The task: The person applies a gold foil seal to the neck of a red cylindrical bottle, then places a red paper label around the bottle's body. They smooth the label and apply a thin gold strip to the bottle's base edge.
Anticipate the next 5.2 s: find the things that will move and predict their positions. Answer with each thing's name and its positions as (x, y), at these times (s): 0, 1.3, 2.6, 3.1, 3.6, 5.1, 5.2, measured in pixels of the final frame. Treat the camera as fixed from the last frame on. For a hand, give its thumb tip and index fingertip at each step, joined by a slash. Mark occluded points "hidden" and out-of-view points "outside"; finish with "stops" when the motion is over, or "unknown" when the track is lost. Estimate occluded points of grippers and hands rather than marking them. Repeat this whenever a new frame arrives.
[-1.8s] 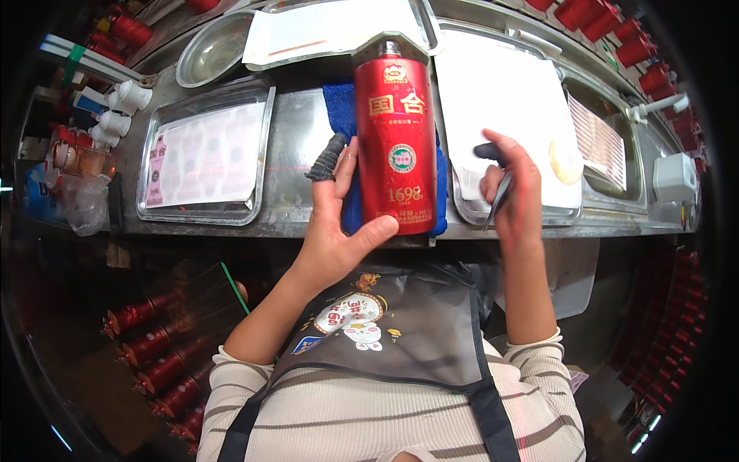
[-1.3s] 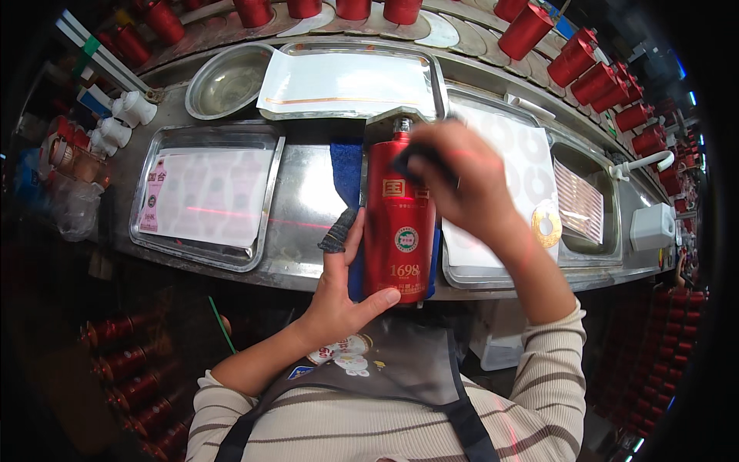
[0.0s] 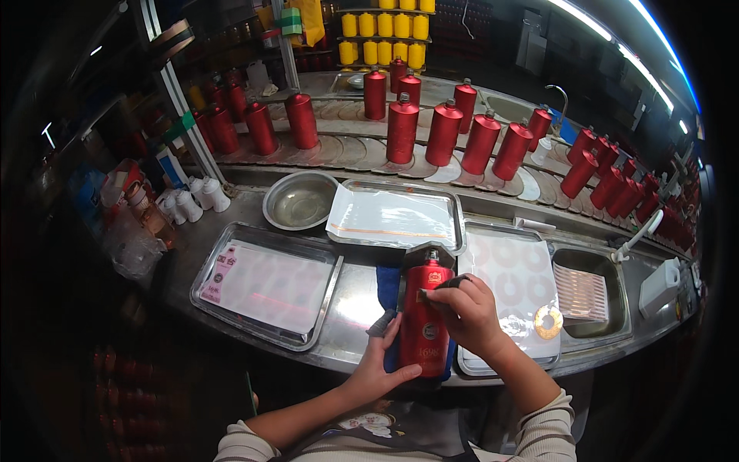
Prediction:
dark blue squeegee: (436, 296) (455, 362) (450, 261) (467, 307) (478, 321) (440, 365) (446, 364)
left hand: (419, 368)/(392, 313) (427, 388)/(419, 370) (383, 378)/(382, 341) (427, 330)/(416, 293) (449, 337)/(429, 328) (394, 349)/(396, 329) (390, 350)/(392, 328)
right hand: (439, 305)/(434, 296) (454, 351)/(465, 345) (448, 247)/(457, 240) (469, 293)/(480, 291) (486, 306)/(490, 301) (440, 355)/(453, 341) (447, 358)/(455, 346)

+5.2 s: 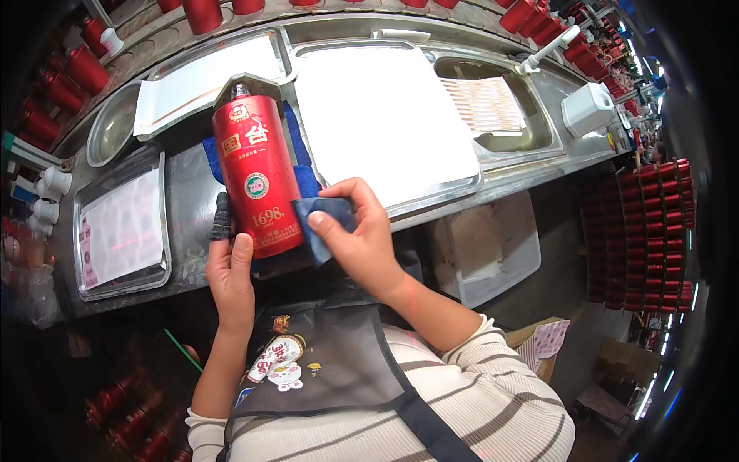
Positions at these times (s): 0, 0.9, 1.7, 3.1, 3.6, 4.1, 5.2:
dark blue squeegee: (321, 225) (339, 221) (346, 254) (346, 291) (349, 297) (351, 289) (350, 279)
left hand: (241, 237)/(237, 206) (247, 247)/(251, 238) (248, 234)/(255, 216) (212, 279)/(192, 226) (193, 263)/(189, 223) (219, 248)/(203, 213) (253, 243)/(228, 204)
right hand: (316, 217)/(324, 197) (338, 197)/(339, 186) (313, 223)/(321, 207) (331, 250)/(315, 223) (330, 254)/(312, 224) (332, 250)/(314, 223) (326, 233)/(313, 210)

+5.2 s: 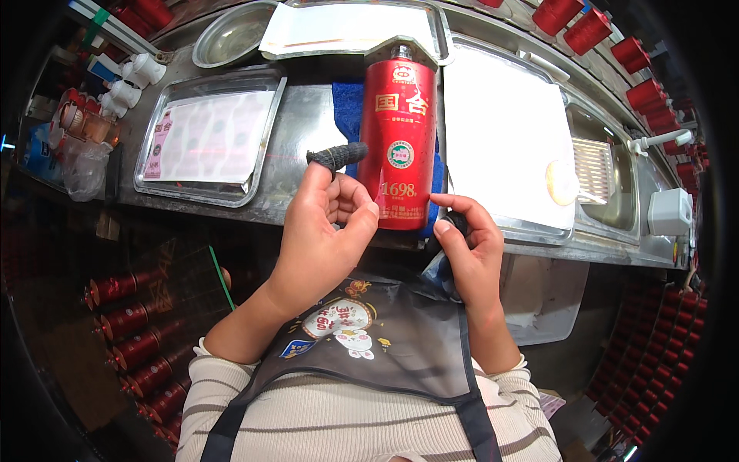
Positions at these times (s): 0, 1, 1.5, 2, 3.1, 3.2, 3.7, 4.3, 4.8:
dark blue squeegee: (441, 275) (427, 260) (427, 255) (434, 251) (438, 266) stops
left hand: (373, 205)/(359, 156) (381, 196)/(362, 154) (384, 199)/(366, 160) (403, 187)/(389, 148) (379, 201)/(366, 157) (379, 201)/(365, 157) (378, 200)/(360, 176) (377, 202)/(357, 178) (375, 200)/(354, 177)
right hand: (439, 224)/(434, 197) (416, 206)/(435, 178) (416, 200)/(435, 174) (433, 198)/(439, 173) (426, 212)/(426, 199) (425, 212)/(426, 199) (424, 213)/(436, 189) (429, 207)/(441, 187) (432, 208)/(443, 186)

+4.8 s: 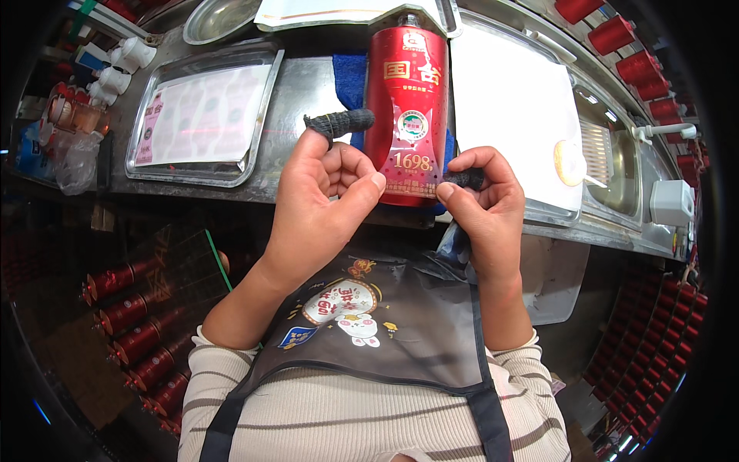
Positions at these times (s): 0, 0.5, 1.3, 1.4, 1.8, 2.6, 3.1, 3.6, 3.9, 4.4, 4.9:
dark blue squeegee: (451, 244) (448, 243) (458, 241) (458, 239) (445, 248) (447, 242) (446, 239) (470, 179) (473, 150) (451, 141) (487, 172)
left hand: (381, 176)/(358, 152) (380, 177)/(361, 147) (358, 167)/(339, 130) (365, 166)/(342, 122) (379, 163)/(364, 123) (397, 174)/(370, 117) (408, 192)/(375, 120) (413, 137)/(379, 102) (401, 132)/(383, 96) (389, 119)/(383, 91) (390, 189)/(385, 159)
right hand: (440, 184)/(452, 161) (436, 185)/(447, 163) (451, 185)/(455, 169) (449, 178)/(453, 167) (427, 182)/(444, 163) (429, 180)/(445, 160) (426, 181)/(446, 160) (473, 171)/(485, 144) (465, 135)/(482, 123) (457, 162)/(446, 130) (469, 177)/(485, 156)

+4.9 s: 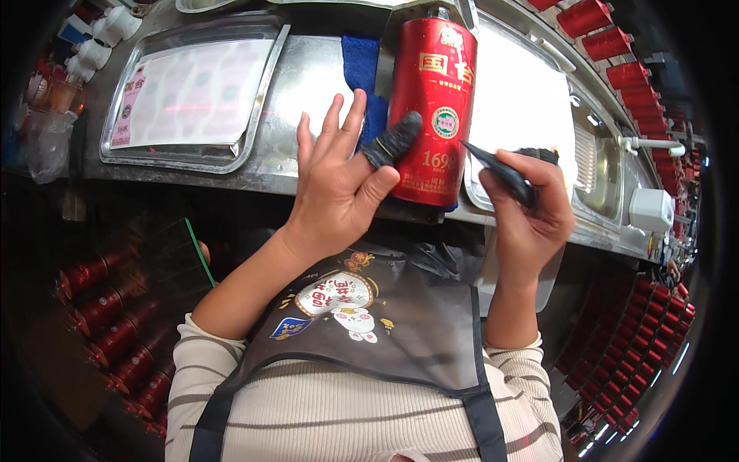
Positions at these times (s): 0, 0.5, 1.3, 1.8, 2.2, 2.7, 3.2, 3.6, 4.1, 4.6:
dark blue squeegee: (500, 173) (434, 171) (459, 208) (487, 155) (493, 122) (492, 125) (439, 97) (448, 219) (489, 190) (487, 171)
left hand: (404, 181)/(394, 150) (389, 148)/(383, 113) (387, 206)/(371, 187) (396, 141)/(381, 122) (397, 109)/(380, 104) (442, 88)/(410, 81) (406, 232)/(377, 223) (234, 112)/(234, 94) (282, 1)/outside outside
right hand: (481, 176)/(500, 159) (447, 204)/(432, 177) (462, 189)/(468, 188) (491, 135)/(496, 135) (497, 102)/(504, 101) (495, 107)/(506, 105) (443, 112)/(442, 93) (433, 230)/(441, 210) (500, 174)/(500, 162) (495, 152)/(493, 142)

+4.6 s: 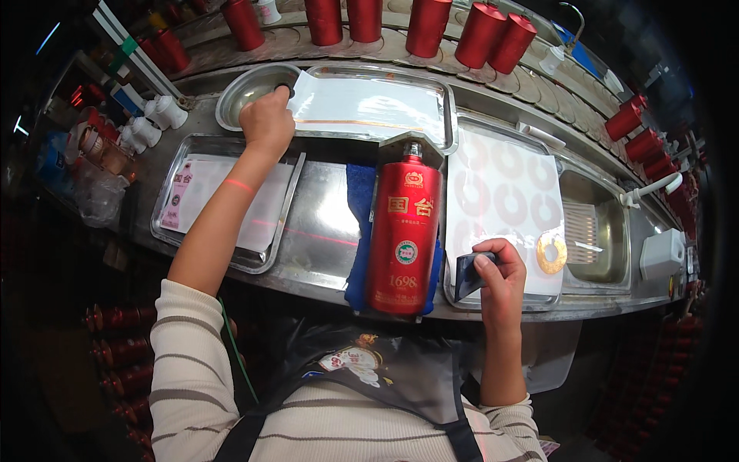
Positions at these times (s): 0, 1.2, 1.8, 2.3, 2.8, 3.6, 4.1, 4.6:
dark blue squeegee: (470, 275) (470, 344) (471, 341) (468, 340) (464, 339) (459, 337) (454, 337) (452, 336)
thin gold strip: (352, 122) (408, 296) (415, 286) (411, 286) (410, 287) stops
left hand: (282, 110)/(280, 104) (363, 297)/(351, 261) (368, 291)/(358, 258) (365, 288)/(353, 253) (365, 288)/(355, 255) (369, 288)/(360, 256) stops
right hand: (477, 258)/(476, 249) (458, 310)/(457, 315) (464, 295)/(463, 303) (459, 294)/(459, 303) (456, 294)/(457, 301) (449, 293)/(451, 301) (444, 292)/(446, 299) (441, 291)/(443, 295)

